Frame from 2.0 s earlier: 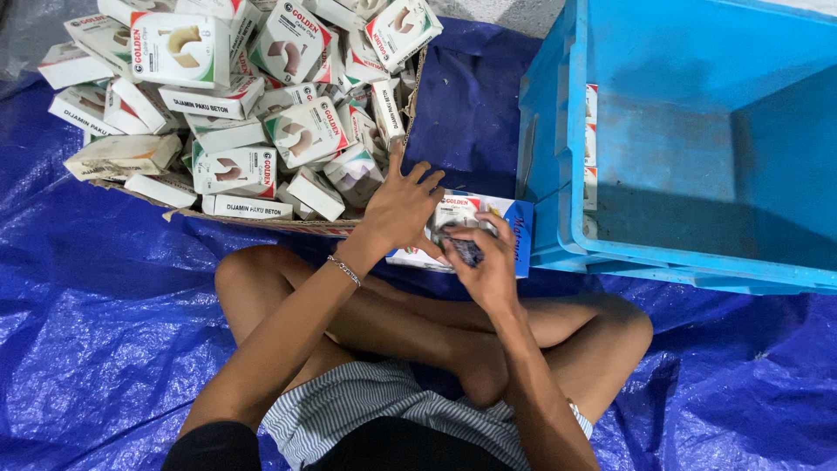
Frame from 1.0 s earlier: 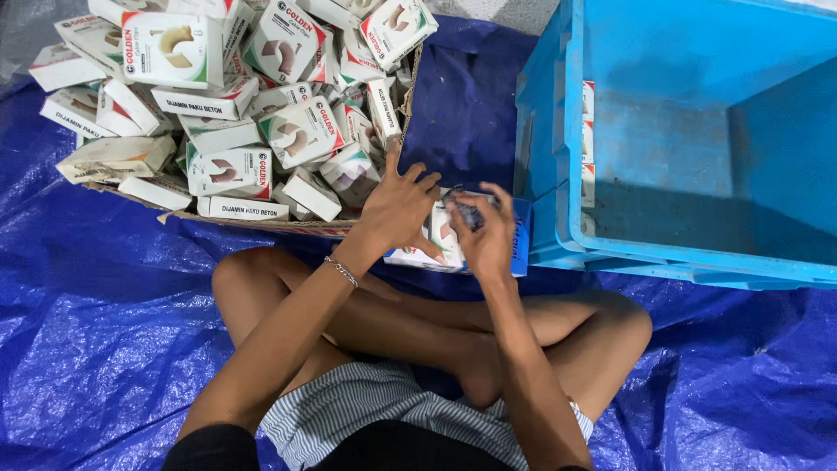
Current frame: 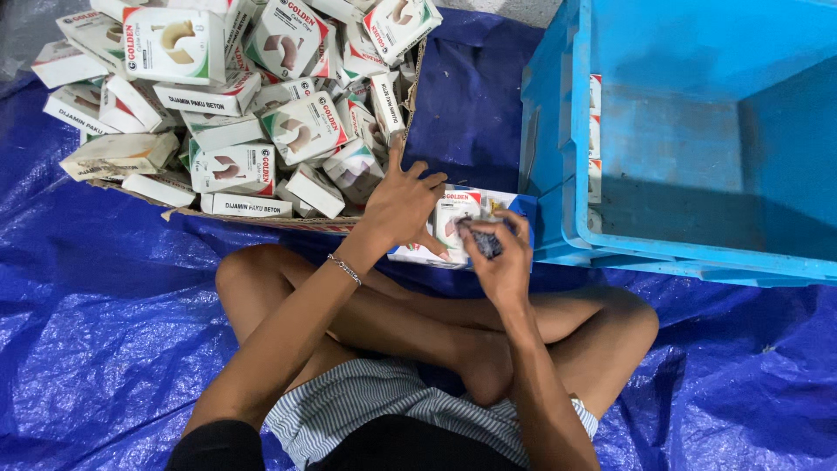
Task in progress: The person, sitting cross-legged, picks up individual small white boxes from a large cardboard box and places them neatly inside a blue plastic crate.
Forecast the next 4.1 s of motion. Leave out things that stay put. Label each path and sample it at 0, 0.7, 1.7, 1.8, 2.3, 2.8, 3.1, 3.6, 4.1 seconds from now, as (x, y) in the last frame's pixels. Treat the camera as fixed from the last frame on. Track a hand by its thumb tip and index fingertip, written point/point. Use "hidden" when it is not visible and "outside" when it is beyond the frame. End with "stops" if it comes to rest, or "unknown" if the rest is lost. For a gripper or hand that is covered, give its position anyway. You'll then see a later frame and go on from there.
dark grey wiping cloth: (484, 242) (491, 220) (490, 210) (495, 206) (494, 236) (494, 205) (497, 201) (477, 209) (458, 217)
small white Golden box: (455, 222) (457, 221) (455, 224) (455, 222) (455, 222) (455, 222) (457, 218) (454, 203) (532, 171)
left hand: (450, 253)/(440, 189) (445, 252)/(441, 188) (446, 251)/(443, 190) (444, 250)/(442, 189) (443, 252)/(437, 187) (442, 253)/(439, 188) (444, 245)/(441, 185) (442, 237)/(433, 170) (509, 215)/(501, 136)
right hand: (466, 234)/(473, 228) (472, 212)/(483, 205) (474, 198)/(483, 188) (480, 194)/(489, 188) (480, 225)/(491, 236) (481, 197)/(493, 200) (490, 191)/(496, 185) (502, 211)/(478, 185) (534, 224)/(554, 135)

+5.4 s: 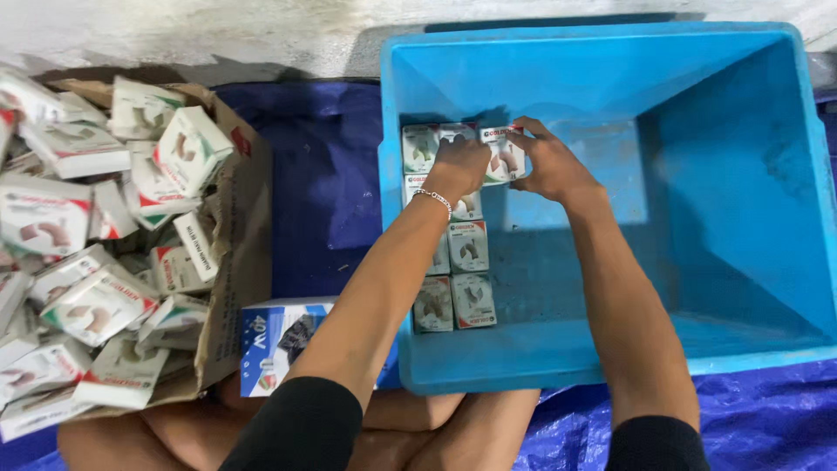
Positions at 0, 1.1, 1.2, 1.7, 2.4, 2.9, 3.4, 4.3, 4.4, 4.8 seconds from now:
dark grey wiping cloth: (297, 336) (297, 336) (297, 336) (297, 336) (297, 336) (297, 336) (297, 336) (350, 341) (352, 333) (333, 351)
small white Golden box: (196, 246) (196, 246) (196, 246) (196, 246) (196, 246) (196, 246) (190, 240) (307, 336) (317, 334) (312, 353)
left hand: (472, 182)/(475, 159) (480, 157)/(485, 159) (477, 185)/(479, 165) (455, 275)/(434, 257) (228, 313)/(224, 293) (205, 287)/(177, 234) (221, 282)/(171, 217) (306, 372)/(301, 305) (311, 371)/(309, 302) (295, 380)/(292, 310)
right hand: (512, 186)/(504, 137) (487, 188)/(486, 150) (480, 190)/(479, 151) (443, 249)/(445, 251) (187, 326)/(195, 293) (220, 260)/(229, 255) (177, 269)/(194, 248) (345, 370)/(339, 340) (350, 368)/(346, 336) (328, 382)/(305, 355)

